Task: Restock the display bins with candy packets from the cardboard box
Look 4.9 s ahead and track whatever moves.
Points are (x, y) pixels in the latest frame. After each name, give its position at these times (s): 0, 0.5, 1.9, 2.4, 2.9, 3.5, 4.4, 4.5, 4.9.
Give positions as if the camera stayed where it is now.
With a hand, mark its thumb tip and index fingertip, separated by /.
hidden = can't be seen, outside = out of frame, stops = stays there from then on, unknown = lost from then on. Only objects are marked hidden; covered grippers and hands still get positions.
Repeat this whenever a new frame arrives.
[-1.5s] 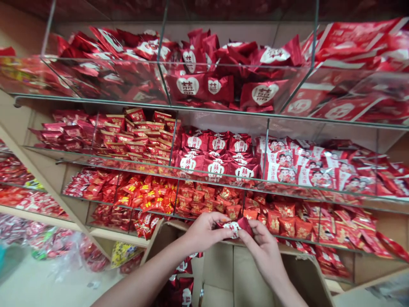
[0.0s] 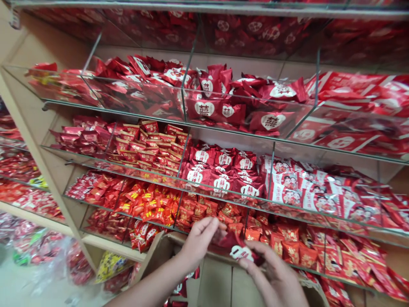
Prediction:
dark red candy packet with white label: (235, 248) (224, 158) stops
dark red candy packet with white label: hidden hidden hidden hidden outside (233, 254) (230, 239) (232, 244) (235, 262)
left hand: (221, 221)/(226, 232) (230, 245)/(231, 243) (228, 249)/(232, 250) (228, 248)/(231, 248) (228, 235)/(230, 238) (234, 239)/(230, 235) (235, 243)/(228, 227) (236, 248)/(231, 236) (236, 270)/(234, 242)
right hand: (245, 265)/(243, 247) (227, 157)/(223, 152) (224, 214)/(222, 217) unknown

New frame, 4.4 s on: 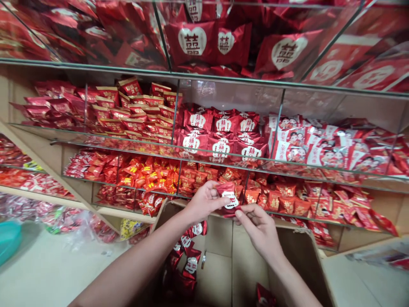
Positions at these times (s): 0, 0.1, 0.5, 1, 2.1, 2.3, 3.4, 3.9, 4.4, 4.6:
dark red candy packet with white label: (228, 200) (230, 203) (233, 217) (261, 129) (235, 124) (240, 119) hidden hidden hidden hidden
dark red candy packet with white label: hidden hidden hidden hidden hidden hidden hidden hidden (235, 260) (233, 238)
left hand: (233, 202)/(227, 190) (234, 206)/(229, 197) (235, 223)/(232, 201) (232, 206)/(233, 205) (237, 126)/(241, 117) (244, 126)/(248, 115) (257, 128)/(253, 125) (269, 140)/(280, 130) (240, 237)/(247, 216) (240, 227)/(244, 214)
right hand: (239, 213)/(239, 210) (239, 214)/(241, 204) (237, 216)/(238, 201) (274, 131)/(269, 123) (244, 123)/(242, 126) (247, 129)/(243, 130) unknown

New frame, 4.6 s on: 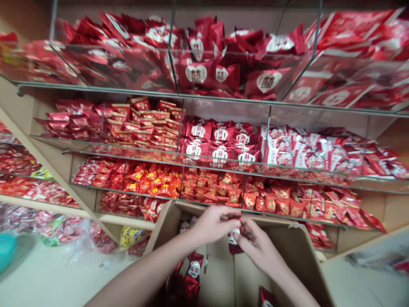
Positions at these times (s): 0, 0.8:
dark red candy packet with white label: (235, 236) (238, 221)
left hand: (240, 225)/(244, 214) (240, 223)/(235, 213)

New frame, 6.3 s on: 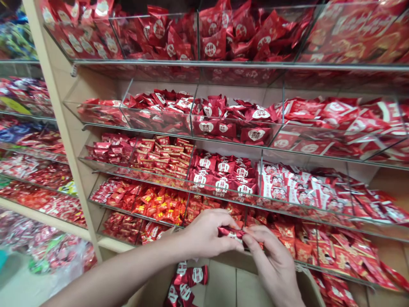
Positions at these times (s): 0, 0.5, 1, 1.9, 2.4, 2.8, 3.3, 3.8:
dark red candy packet with white label: (233, 235) (223, 234) (215, 164) (224, 166) stops
dark red candy packet with white label: hidden hidden hidden hidden hidden hidden (251, 271) (241, 268)
left hand: (246, 250)/(241, 236) (228, 237)/(223, 217) (193, 179)/(200, 171) (208, 185)/(206, 169) (242, 280)/(246, 274) (234, 289)/(241, 270) (251, 254)/(247, 246) (238, 255)/(239, 241)
right hand: (247, 239)/(242, 239) (236, 233)/(236, 234) (222, 162)/(223, 159) (228, 199)/(226, 201) unknown

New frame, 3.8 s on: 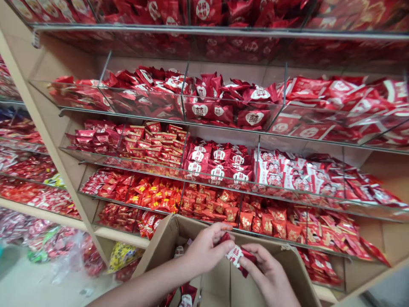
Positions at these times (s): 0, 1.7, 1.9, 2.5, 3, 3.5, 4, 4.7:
dark red candy packet with white label: hidden hidden hidden (231, 229) (229, 243) (229, 244) (229, 164) (240, 159)
left hand: (232, 242)/(233, 229) (228, 276)/(234, 276) (224, 267)/(234, 266) (232, 226)/(229, 214) (230, 235)/(228, 218) (230, 249)/(230, 225) (230, 169)/(233, 159) (241, 160)/(247, 154)
right hand: (245, 258)/(242, 250) (207, 279)/(212, 287) (200, 269)/(201, 277) (241, 228)/(241, 233) (236, 238)/(235, 234) (232, 244)/(231, 237) (239, 235)/(238, 247) (223, 247)/(224, 261)

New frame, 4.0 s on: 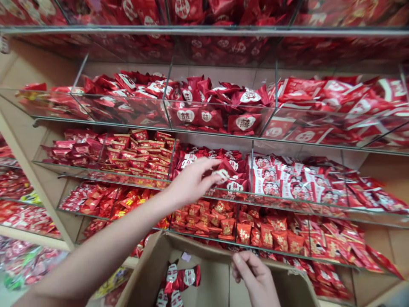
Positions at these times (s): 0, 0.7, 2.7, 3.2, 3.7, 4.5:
dark red candy packet with white label: (221, 174) (235, 166) stops
dark red candy packet with white label: hidden hidden (191, 276) (185, 282) (218, 255) (224, 244)
left hand: (222, 180)/(225, 169) (235, 167)/(241, 161) unknown
right hand: (236, 257)/(235, 270) (218, 270)/(221, 285) unknown

